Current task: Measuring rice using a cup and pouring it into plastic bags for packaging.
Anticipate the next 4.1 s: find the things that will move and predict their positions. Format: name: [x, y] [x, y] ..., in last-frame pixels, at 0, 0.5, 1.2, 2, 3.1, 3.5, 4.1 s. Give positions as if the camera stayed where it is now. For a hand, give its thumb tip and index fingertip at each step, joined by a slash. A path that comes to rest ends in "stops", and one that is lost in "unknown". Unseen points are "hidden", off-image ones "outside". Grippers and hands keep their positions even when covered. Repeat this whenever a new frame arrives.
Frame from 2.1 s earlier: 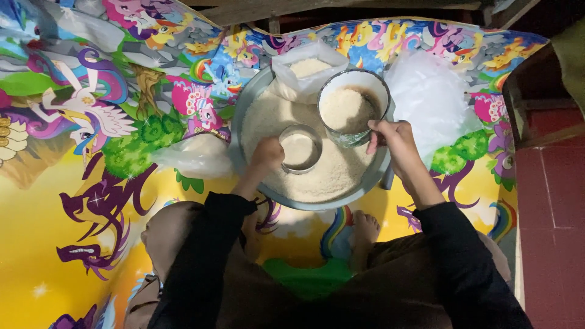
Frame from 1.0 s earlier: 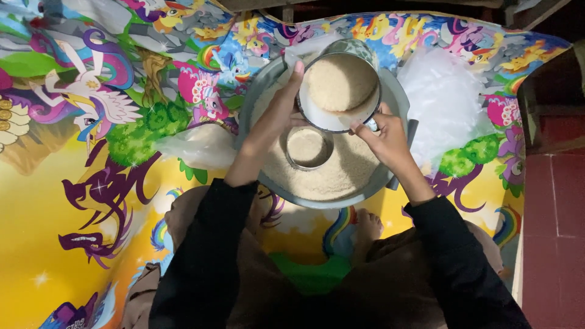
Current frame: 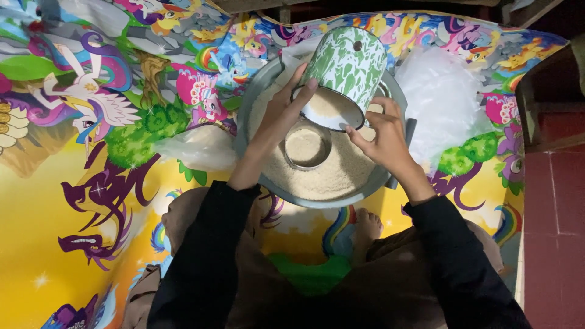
green and white marbled enamel mug: [342, 76] [342, 74] [343, 72] [344, 68] [347, 65] stops
left hand: [318, 77]/[304, 64] [320, 79]/[307, 59] [312, 88]/[308, 59] [309, 89]/[305, 58] [313, 91]/[308, 56] stops
right hand: [348, 129]/[363, 128] [351, 126]/[361, 119] [351, 127]/[367, 126] [351, 126]/[366, 124] [354, 125]/[366, 117] stops

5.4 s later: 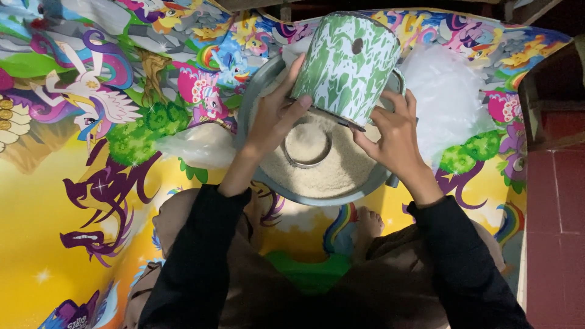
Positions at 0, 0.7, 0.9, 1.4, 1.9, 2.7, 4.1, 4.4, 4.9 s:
green and white marbled enamel mug: [346, 69] [351, 60] [343, 59] [332, 70] [342, 80] [339, 70] [380, 99] [369, 120] [357, 142]
left hand: [310, 100]/[303, 57] [315, 92]/[309, 51] [307, 91]/[300, 50] [297, 104]/[293, 57] [306, 115]/[299, 67] [306, 107]/[299, 56] [298, 121]/[297, 108] [292, 134]/[289, 125] [286, 148]/[286, 156]
right hand: [356, 129]/[364, 116] [361, 121]/[369, 108] [354, 120]/[364, 108] [347, 131]/[349, 112] [355, 140]/[359, 117] [355, 126]/[358, 107] [377, 136]/[385, 136] [371, 151]/[374, 155] [343, 164]/[355, 170]

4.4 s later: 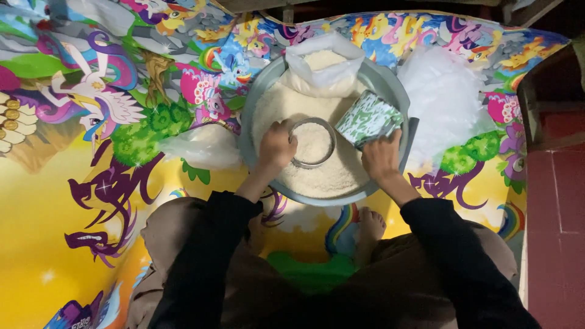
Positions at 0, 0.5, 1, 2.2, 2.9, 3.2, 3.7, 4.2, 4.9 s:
green and white marbled enamel mug: [369, 120] [358, 142] [354, 149] [373, 78] [356, 74] [353, 74] [353, 71] [356, 68] [358, 65]
round metal measuring cup: [312, 143] [298, 140] [294, 140] [312, 144] stops
left hand: [293, 134]/[289, 125] [286, 147]/[286, 155] [278, 147]/[280, 152] [293, 139]/[286, 124] [310, 58]/[314, 73] [315, 56]/[310, 72] [316, 65]/[314, 61] [317, 70]/[315, 57] [315, 71]/[315, 55]
right hand: [372, 151]/[374, 154] [343, 164]/[356, 170] [343, 162]/[364, 173] [386, 107]/[374, 125] [362, 122]/[362, 116] [356, 128]/[365, 132] [357, 125]/[365, 121] [359, 122]/[367, 118] [359, 120]/[365, 110]

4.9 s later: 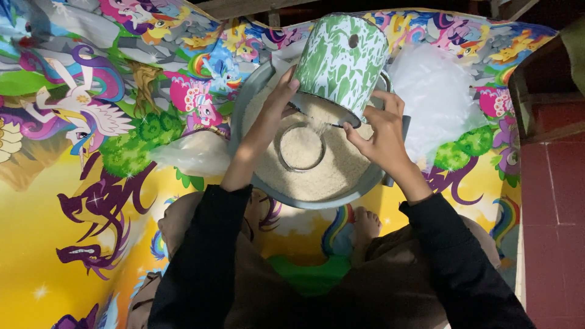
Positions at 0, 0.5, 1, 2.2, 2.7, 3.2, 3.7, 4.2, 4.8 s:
green and white marbled enamel mug: [342, 68] [341, 65] [341, 65] [340, 62] [347, 62] [340, 63] [320, 69] [314, 84] [327, 98]
left hand: [297, 75]/[299, 60] [298, 75]/[299, 57] [294, 77]/[297, 56] [291, 83]/[297, 61] [298, 83]/[306, 63] [291, 84]/[299, 63] [276, 86]/[278, 69] [274, 104]/[276, 87] [294, 114]/[292, 93]
right hand: [347, 122]/[353, 111] [347, 122]/[354, 119] [345, 122]/[353, 115] [347, 123]/[352, 111] [353, 125]/[356, 110] [348, 124]/[353, 111] [331, 120]/[336, 111] [329, 131]/[333, 123] [340, 143]/[345, 133]

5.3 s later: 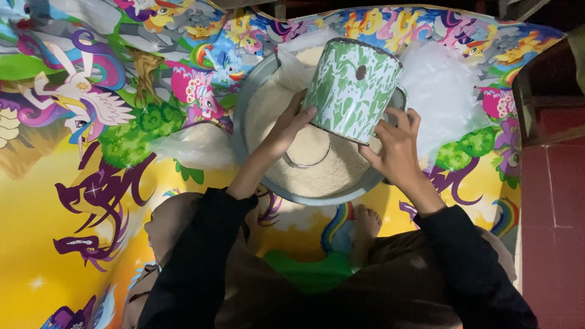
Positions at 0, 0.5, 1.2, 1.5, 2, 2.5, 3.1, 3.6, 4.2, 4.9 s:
green and white marbled enamel mug: [352, 90] [344, 100] [320, 67] [342, 70] [341, 105] [339, 102] [405, 94] [464, 135] [445, 165] [432, 156]
left hand: [316, 104]/[314, 84] [312, 116]/[310, 93] [290, 80]/[283, 63] [311, 81]/[303, 63] [330, 122]/[309, 90] [328, 121]/[309, 88] [294, 109]/[284, 93] [274, 135]/[262, 140] [324, 203]/[322, 188] [343, 201]/[338, 188]
right hand: [361, 136]/[366, 129] [355, 147]/[361, 136] [335, 113]/[339, 104] [352, 114]/[359, 107] [352, 142]/[361, 136] [355, 133]/[366, 133] [400, 126]/[410, 126] [460, 140]/[456, 149] [438, 168]/[435, 174] [427, 172]/[433, 184]

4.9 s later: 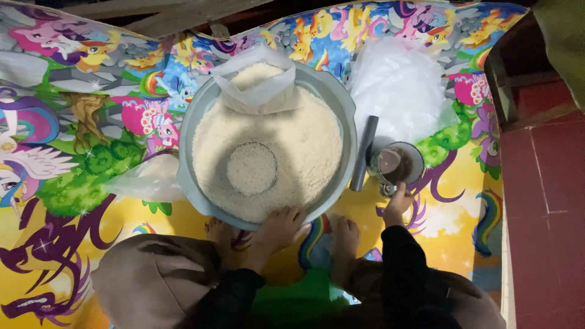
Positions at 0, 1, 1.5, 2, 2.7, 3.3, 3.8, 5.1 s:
dark gray pipe: [364, 153] [362, 152] [371, 144] [395, 128] [243, 170] [227, 145] [247, 134] [250, 145]
left hand: [309, 226]/[302, 213] [307, 225]/[294, 216] [310, 222]/[297, 216] [310, 220]/[298, 213] [191, 149]/[181, 138] [189, 162]/[185, 142] [213, 149]/[211, 134] [212, 158]/[214, 142]
right hand: [398, 178]/[409, 188] [343, 184]/[349, 179] [356, 164]/[362, 162] [381, 143]/[399, 136] [312, 190]/[287, 160] [281, 143]/[276, 123] [296, 133]/[293, 116] [299, 146]/[296, 131]

